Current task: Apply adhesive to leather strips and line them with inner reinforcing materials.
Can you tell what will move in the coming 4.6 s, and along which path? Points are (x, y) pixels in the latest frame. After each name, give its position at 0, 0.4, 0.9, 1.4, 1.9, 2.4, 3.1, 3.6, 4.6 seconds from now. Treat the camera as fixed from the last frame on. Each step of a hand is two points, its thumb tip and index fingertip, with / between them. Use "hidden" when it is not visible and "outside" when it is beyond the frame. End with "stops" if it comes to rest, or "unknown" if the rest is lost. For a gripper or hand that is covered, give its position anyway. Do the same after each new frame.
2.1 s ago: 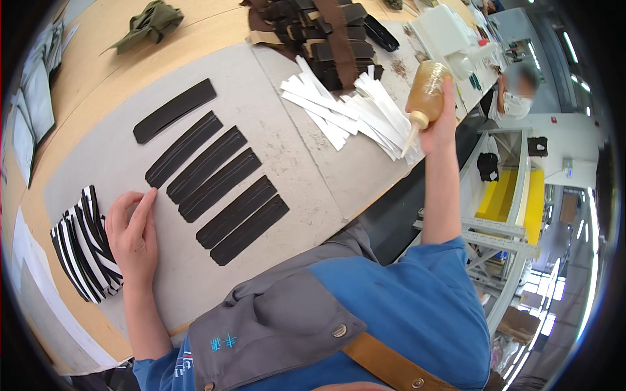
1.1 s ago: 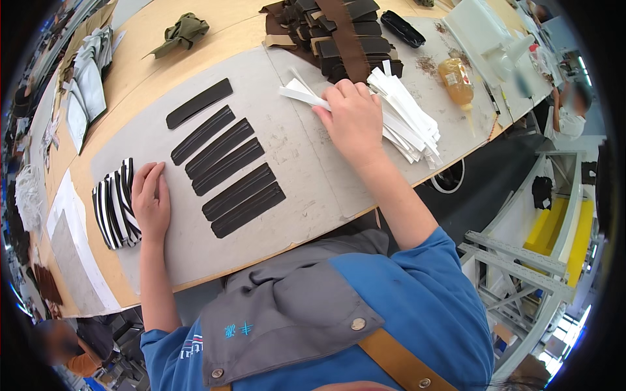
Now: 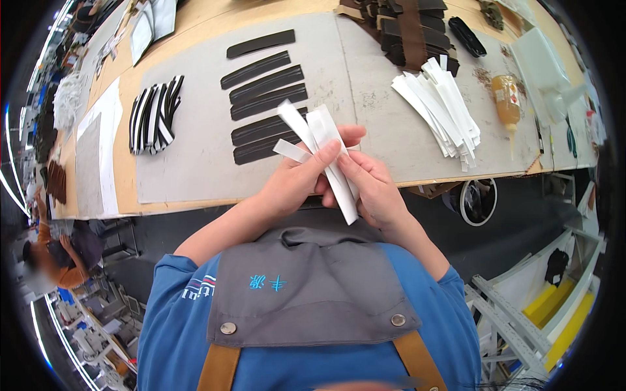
bunch of white strips: (328, 156) (261, 170) (268, 196) (247, 199) (249, 198) (248, 197) (247, 194) (246, 194) (288, 181)
white reinforcing strip: hidden (324, 160) (294, 193) (269, 158) (258, 153) (259, 153) (264, 149) (267, 148) (273, 148)
left hand: (334, 142)/(349, 135) (266, 156)/(289, 165) (277, 200)/(278, 196) (242, 193)/(240, 180) (241, 190)/(243, 171) (241, 191)/(243, 169) (240, 193)/(242, 164) (238, 194)/(241, 164) (276, 182)/(292, 148)
right hand: (341, 152)/(319, 164) (334, 175)/(321, 161) (308, 193)/(299, 173) (283, 161)/(290, 157) (266, 155)/(275, 152) (267, 154)/(278, 152) (286, 148)/(299, 145) (290, 145)/(306, 141) (320, 175)/(310, 150)

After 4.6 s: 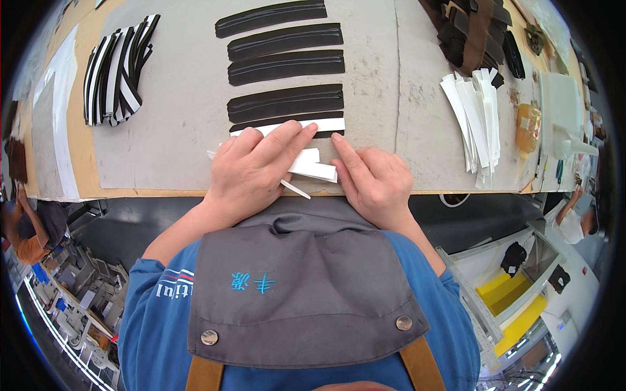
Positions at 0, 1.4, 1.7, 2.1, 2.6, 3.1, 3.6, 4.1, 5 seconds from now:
bunch of white strips: (295, 164) (295, 180) (243, 193) (243, 187) (188, 176) (251, 168) (264, 168) (243, 143) (236, 161)
white reinforcing strip: hidden hidden hidden hidden hidden hidden (307, 150) (328, 165) (288, 111)
left hand: (281, 164)/(311, 128) (280, 169)/(302, 139) (237, 184)/(245, 155) (241, 182)/(246, 148) (201, 174)/(203, 151) (271, 159)/(287, 168) (286, 161)/(299, 163) (279, 165)/(274, 161) (223, 155)/(234, 128)
right hand: (337, 163)/(335, 136) (338, 162)/(335, 128) (337, 164)/(329, 135) (274, 174)/(256, 137) (279, 169)/(262, 136) (296, 158)/(306, 141) (303, 162)/(303, 150) (309, 154)/(314, 148) (270, 110)/(280, 108)

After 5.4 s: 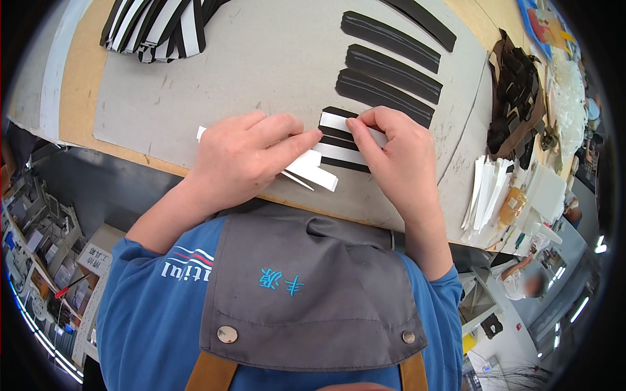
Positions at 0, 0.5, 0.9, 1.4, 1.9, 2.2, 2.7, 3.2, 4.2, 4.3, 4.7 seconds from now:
bunch of white strips: (298, 165) (299, 158) (294, 156) (293, 154) (339, 177) (365, 170) (366, 171) (365, 168) (362, 159) (361, 154) (351, 150)
left hand: (281, 154)/(313, 133) (278, 147)/(320, 123) (275, 142)/(311, 120) (265, 142)/(312, 121) (318, 157)/(364, 141) (344, 154)/(393, 143) (339, 150)/(394, 139) (388, 168)/(379, 193) (388, 199)/(376, 177) (386, 194)/(373, 177) (375, 181)/(363, 174)
right hand: (353, 124)/(361, 127) (351, 125)/(363, 131) (387, 137)/(399, 141) (386, 136)/(404, 143) (412, 170)/(423, 170) (396, 177)/(410, 161) (392, 177)/(410, 156) (405, 179)/(415, 165) (403, 189)/(398, 188) (402, 189)/(396, 187) (412, 189)/(405, 186)

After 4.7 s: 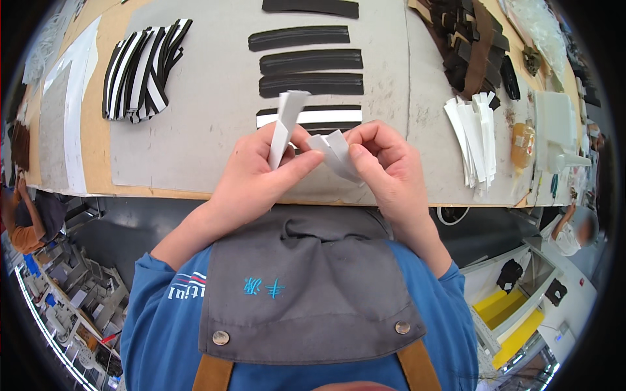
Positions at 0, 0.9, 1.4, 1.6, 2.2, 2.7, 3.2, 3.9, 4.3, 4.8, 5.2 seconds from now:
bunch of white strips: (282, 137) (286, 196) (256, 136) (256, 134) (256, 136) (258, 129) (254, 130) (249, 137) (316, 115) (316, 117) (308, 131)
white reinforcing strip: (344, 156) (336, 176) (314, 99) (309, 98) (314, 94) stops
left hand: (313, 155)/(305, 154) (288, 188)/(304, 169) (245, 131)/(263, 105) (245, 129)/(265, 103) (246, 131)/(265, 105) (245, 129)/(265, 95) (237, 130)/(262, 97) (245, 130)/(266, 96) (297, 109)/(331, 83) (303, 109)/(332, 89) (280, 123)/(317, 97)
right hand: (348, 148)/(345, 149) (324, 152)/(311, 169) (304, 94)/(312, 93) (289, 92)/(300, 94) (293, 88)/(305, 93) (294, 88)/(309, 94) (339, 86)/(353, 89) (375, 96)/(392, 97) (357, 126)/(360, 103) (356, 127)/(356, 103) (361, 128)/(362, 98)

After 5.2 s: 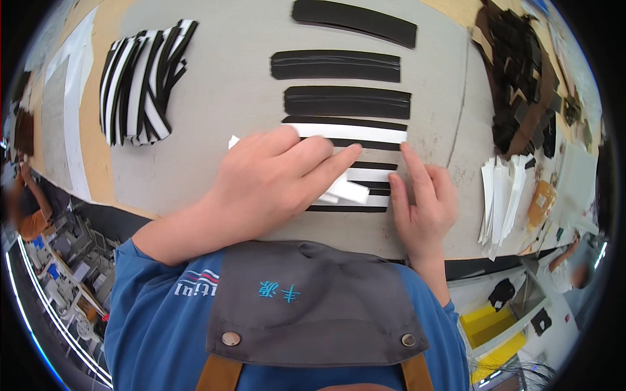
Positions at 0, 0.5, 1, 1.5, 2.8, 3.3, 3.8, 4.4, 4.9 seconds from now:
bunch of white strips: (333, 189) (273, 183) (238, 167) (292, 198) (278, 147) (278, 147) (275, 136) (273, 137) (261, 139)
white reinforcing strip: hidden hidden hidden (323, 181) (344, 107) (341, 103) (344, 105) stops
left hand: (301, 172)/(348, 148) (255, 175)/(287, 146) (249, 184)/(282, 176) (307, 188)/(335, 201) (258, 139)/(286, 119) (257, 143)/(285, 118) (250, 135)/(285, 107) (246, 135)/(281, 110) (239, 139)/(275, 107)
right hand: (390, 177)/(399, 148) (318, 180)/(308, 133) (323, 174)/(316, 138) (329, 194)/(328, 180) (321, 103)/(336, 106) (320, 100)/(336, 104) (323, 99)/(342, 104) (383, 99)/(399, 100) (404, 103)/(430, 106)

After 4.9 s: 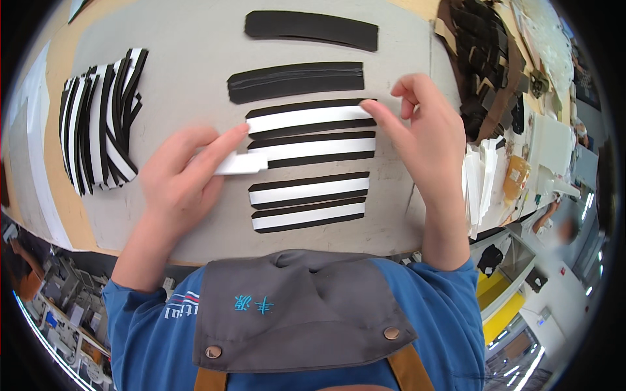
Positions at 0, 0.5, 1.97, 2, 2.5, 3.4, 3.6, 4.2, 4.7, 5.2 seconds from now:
bunch of white strips: (231, 164) (330, 149) (256, 160) (240, 174) (261, 167) (242, 131) (240, 130) (235, 122) (235, 120) (277, 134)
white reinforcing strip: hidden hidden (354, 218) (352, 223) (333, 141) (285, 76) (286, 78) (295, 77) (299, 78) (303, 74)
left hand: (208, 166)/(242, 130) (294, 146)/(344, 118) (274, 184)/(297, 191) (270, 183)/(291, 193) (245, 173)/(263, 153) (224, 136)/(238, 106) (220, 137)/(239, 103) (211, 135)/(235, 93) (213, 135)/(233, 96) (239, 133)/(278, 93)
right hand: (374, 107)/(401, 107) (365, 155)/(376, 126) (352, 185)/(351, 179) (356, 186)/(355, 181) (333, 142)/(339, 139) (266, 76)/(281, 77) (267, 78)/(284, 80) (329, 71)/(344, 69) (330, 73)/(350, 68) (389, 103)/(404, 96)

